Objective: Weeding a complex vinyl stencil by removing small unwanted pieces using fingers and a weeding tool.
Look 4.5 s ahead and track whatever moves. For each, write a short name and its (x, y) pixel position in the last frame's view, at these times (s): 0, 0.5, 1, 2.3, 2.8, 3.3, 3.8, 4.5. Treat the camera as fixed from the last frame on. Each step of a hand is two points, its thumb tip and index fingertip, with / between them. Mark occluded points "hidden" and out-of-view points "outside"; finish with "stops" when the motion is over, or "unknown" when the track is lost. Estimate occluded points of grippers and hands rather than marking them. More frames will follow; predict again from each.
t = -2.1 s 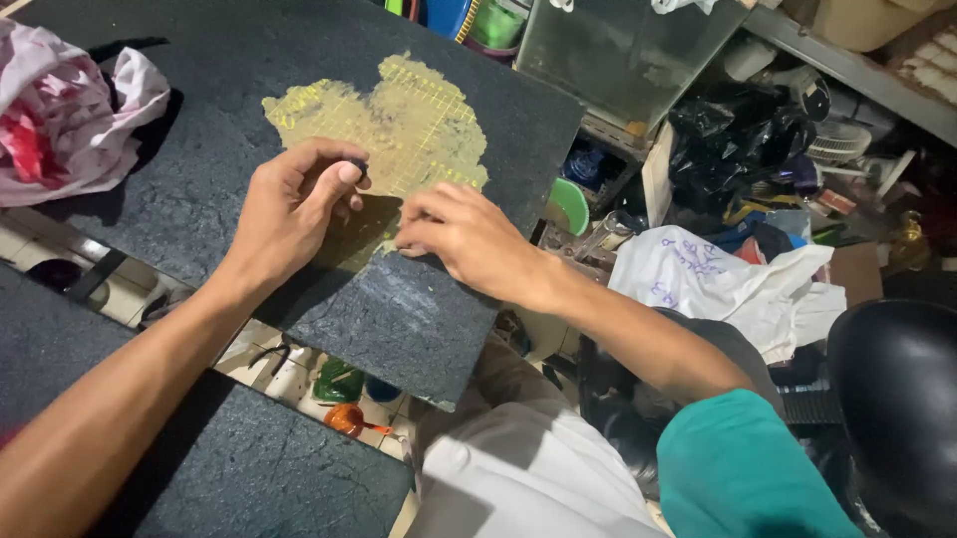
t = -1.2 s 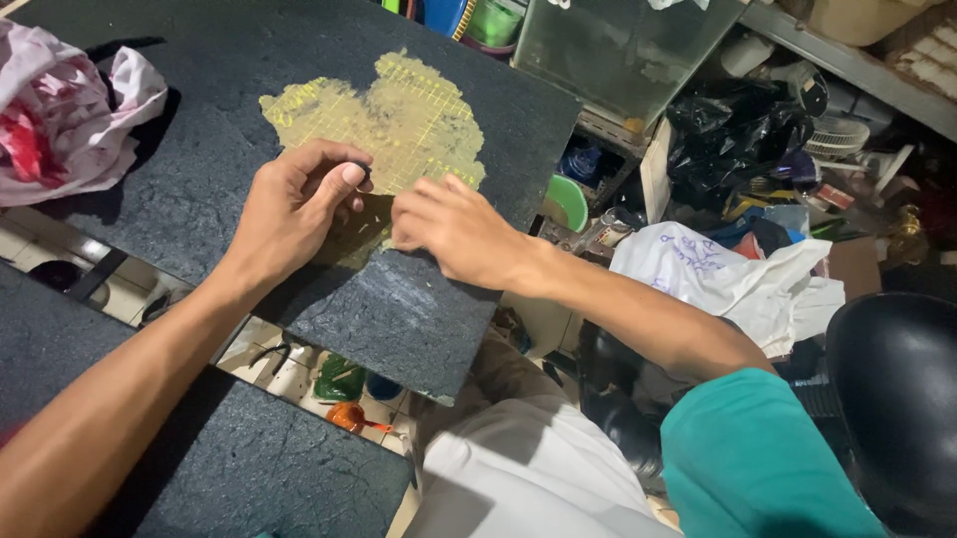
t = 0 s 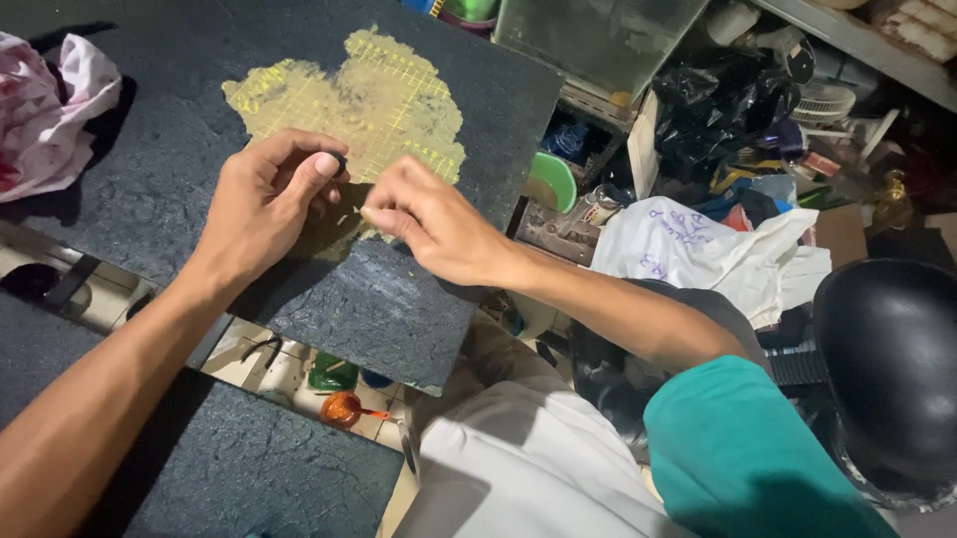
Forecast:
small black lump: (336, 160) (337, 163) (337, 163) (361, 219) hidden hidden hidden (334, 192)
left hand: (328, 156)/(342, 147) (329, 159)/(341, 151) (326, 159)/(341, 153) (370, 255)/(380, 209) (373, 245)/(392, 224) (379, 248)/(394, 236) (378, 228)/(397, 222) (349, 209)/(360, 172)
right hand: (369, 214)/(372, 226) (357, 236)/(377, 243) (366, 224)/(372, 237) (386, 253)/(368, 239) (396, 258)/(372, 245) (425, 221)/(405, 197) (421, 226)/(400, 204) (398, 224)/(405, 226)

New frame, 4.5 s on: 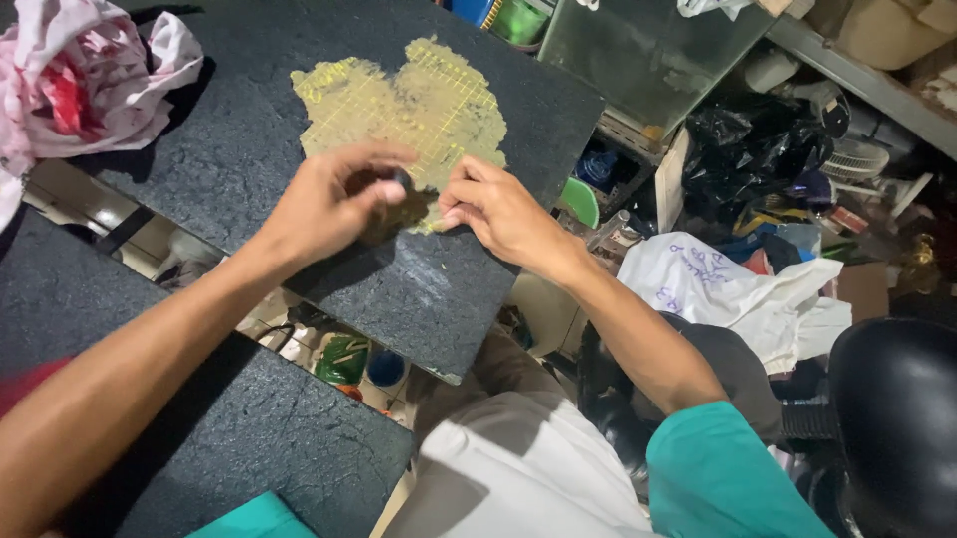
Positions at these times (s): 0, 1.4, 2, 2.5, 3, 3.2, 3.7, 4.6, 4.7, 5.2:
small black lump: (389, 178) (382, 160) (425, 181) (422, 178) (426, 178) (433, 181) (431, 179) (418, 170) (416, 169) (411, 161)
left hand: (400, 195)/(415, 163) (392, 169)/(395, 147) (433, 201)/(445, 156) (437, 186)/(440, 152) (437, 183)/(445, 148) (432, 182)/(446, 154) (445, 194)/(449, 151) (421, 172)/(436, 146) (419, 173)/(437, 147) (404, 172)/(431, 137)
right hand: (440, 217)/(446, 220) (452, 201)/(455, 215) (480, 180)/(449, 186) (476, 196)/(439, 182) (468, 198)/(461, 180) (477, 174)/(460, 180) (451, 180)/(447, 169) (475, 175)/(442, 168) (478, 178)/(443, 169) (458, 185)/(447, 153)

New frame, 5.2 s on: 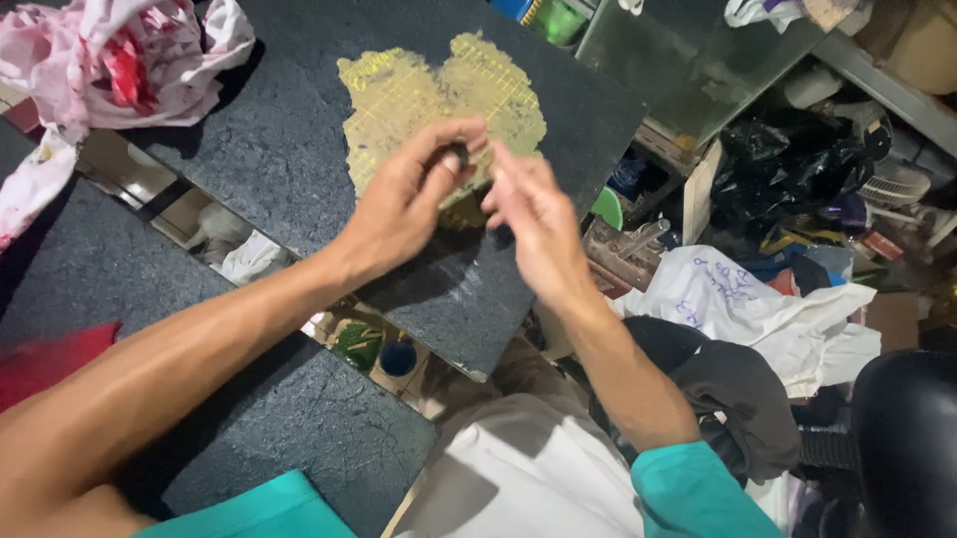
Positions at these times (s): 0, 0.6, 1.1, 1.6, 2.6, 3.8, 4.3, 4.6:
small black lump: (455, 154) (431, 138) (411, 124) (413, 121) (420, 131) stops
left hand: (446, 164)/(476, 131) (424, 126)/(443, 123) (431, 133)/(423, 114) (422, 126)/(429, 103) (417, 133)/(437, 114) stops
right hand: (499, 181)/(489, 148) (488, 209)/(478, 201) (518, 215)/(497, 216) (487, 213)/(486, 201) (511, 209)/(500, 212) (505, 204)/(492, 212) (523, 222)/(499, 219) (504, 197)/(495, 218)

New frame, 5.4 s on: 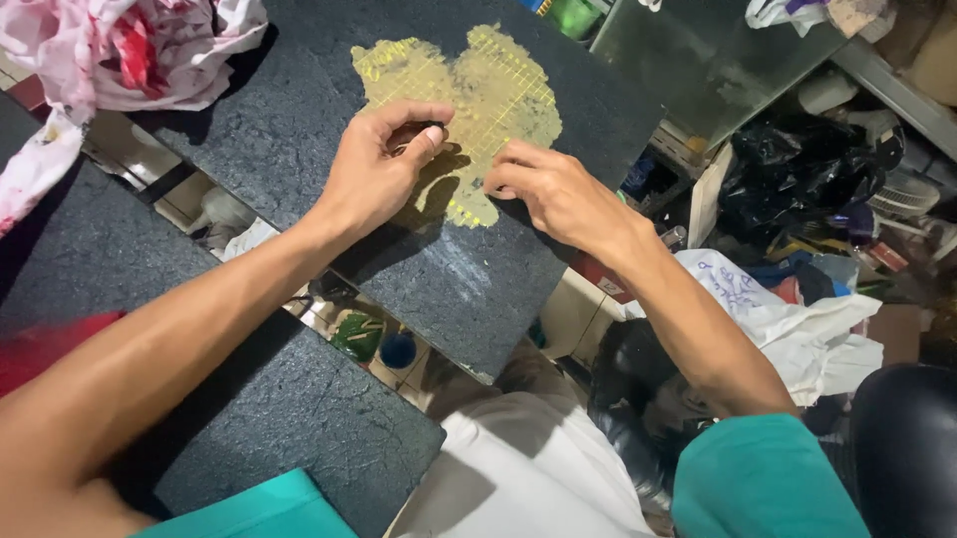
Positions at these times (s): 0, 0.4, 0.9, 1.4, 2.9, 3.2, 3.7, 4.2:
right hand: (513, 181)/(493, 193) (513, 175)/(494, 191) (499, 182)/(493, 183) (532, 175)/(507, 182) (511, 173)/(497, 187) (505, 190)/(500, 187) (515, 182)/(500, 184) (506, 209)/(501, 213)

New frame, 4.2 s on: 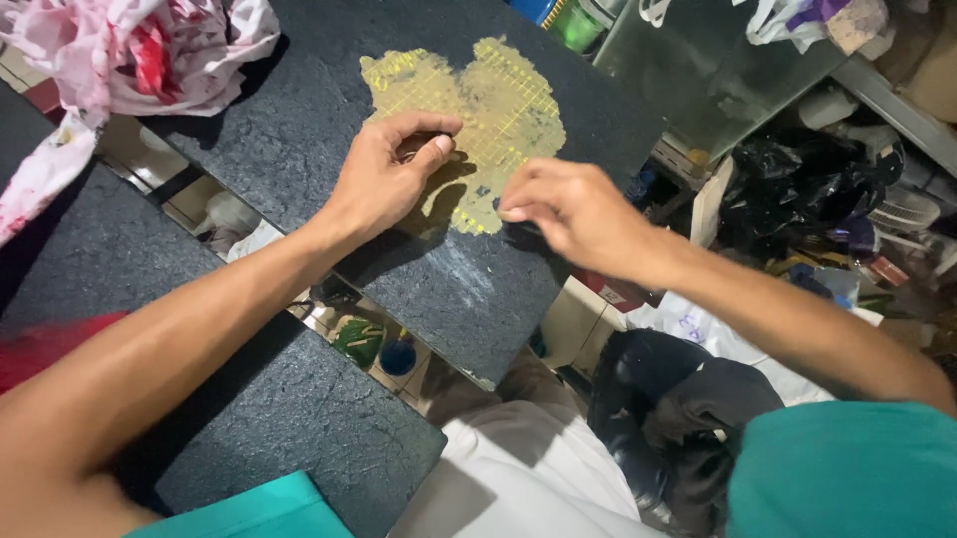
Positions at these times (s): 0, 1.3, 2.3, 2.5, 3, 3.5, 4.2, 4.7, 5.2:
small rolled yellowish scrap: hidden (457, 239) (463, 233) (478, 224) (480, 234) (489, 218) (478, 240) (465, 250) (458, 241)
left hand: (444, 137)/(461, 120) (439, 136)/(453, 141) (447, 235)/(461, 232) (451, 239)/(458, 233) (465, 226)/(455, 228) (449, 240)/(454, 237) (457, 232)/(448, 231) (446, 223)/(451, 230) (446, 229)/(438, 230)
right hand: (507, 215)/(502, 219) (461, 235)/(461, 215) (467, 234)/(471, 232) (480, 227)/(480, 215) (483, 230)/(483, 221) (490, 218)/(491, 210) (480, 234)/(474, 225) (466, 247)/(465, 226) (461, 238)/(461, 236)

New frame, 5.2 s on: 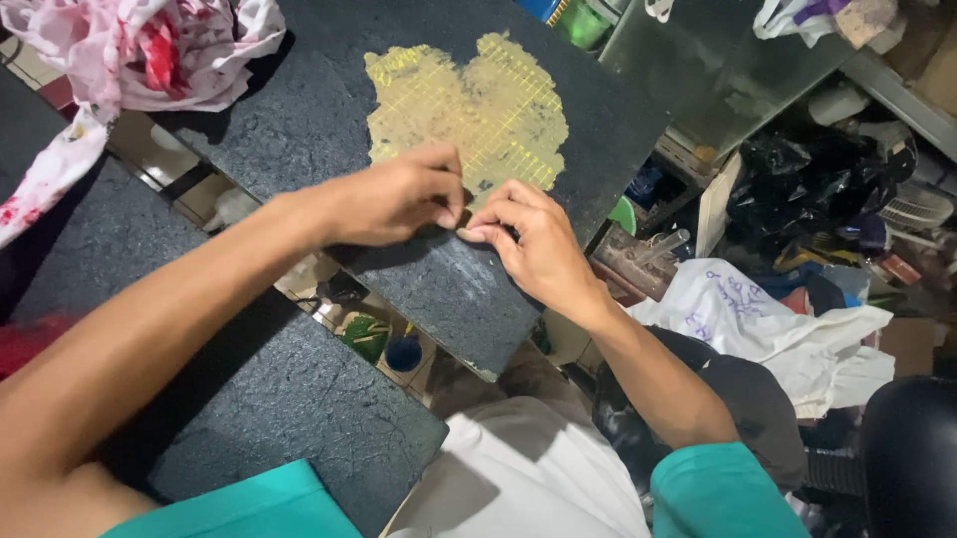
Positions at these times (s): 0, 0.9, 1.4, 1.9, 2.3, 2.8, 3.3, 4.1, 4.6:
small rolled yellowish scrap: (464, 233) (482, 215) (486, 208) (475, 218) (482, 209) (471, 235) (458, 241) (484, 206) (487, 198)
right hand: (467, 231)/(467, 229) (480, 215)/(485, 209) (488, 206)/(487, 207) (476, 216)/(475, 214) (486, 208)/(483, 207) (469, 231)/(467, 221) (457, 241)/(461, 229) (484, 206)/(487, 215) (489, 198)/(491, 205)

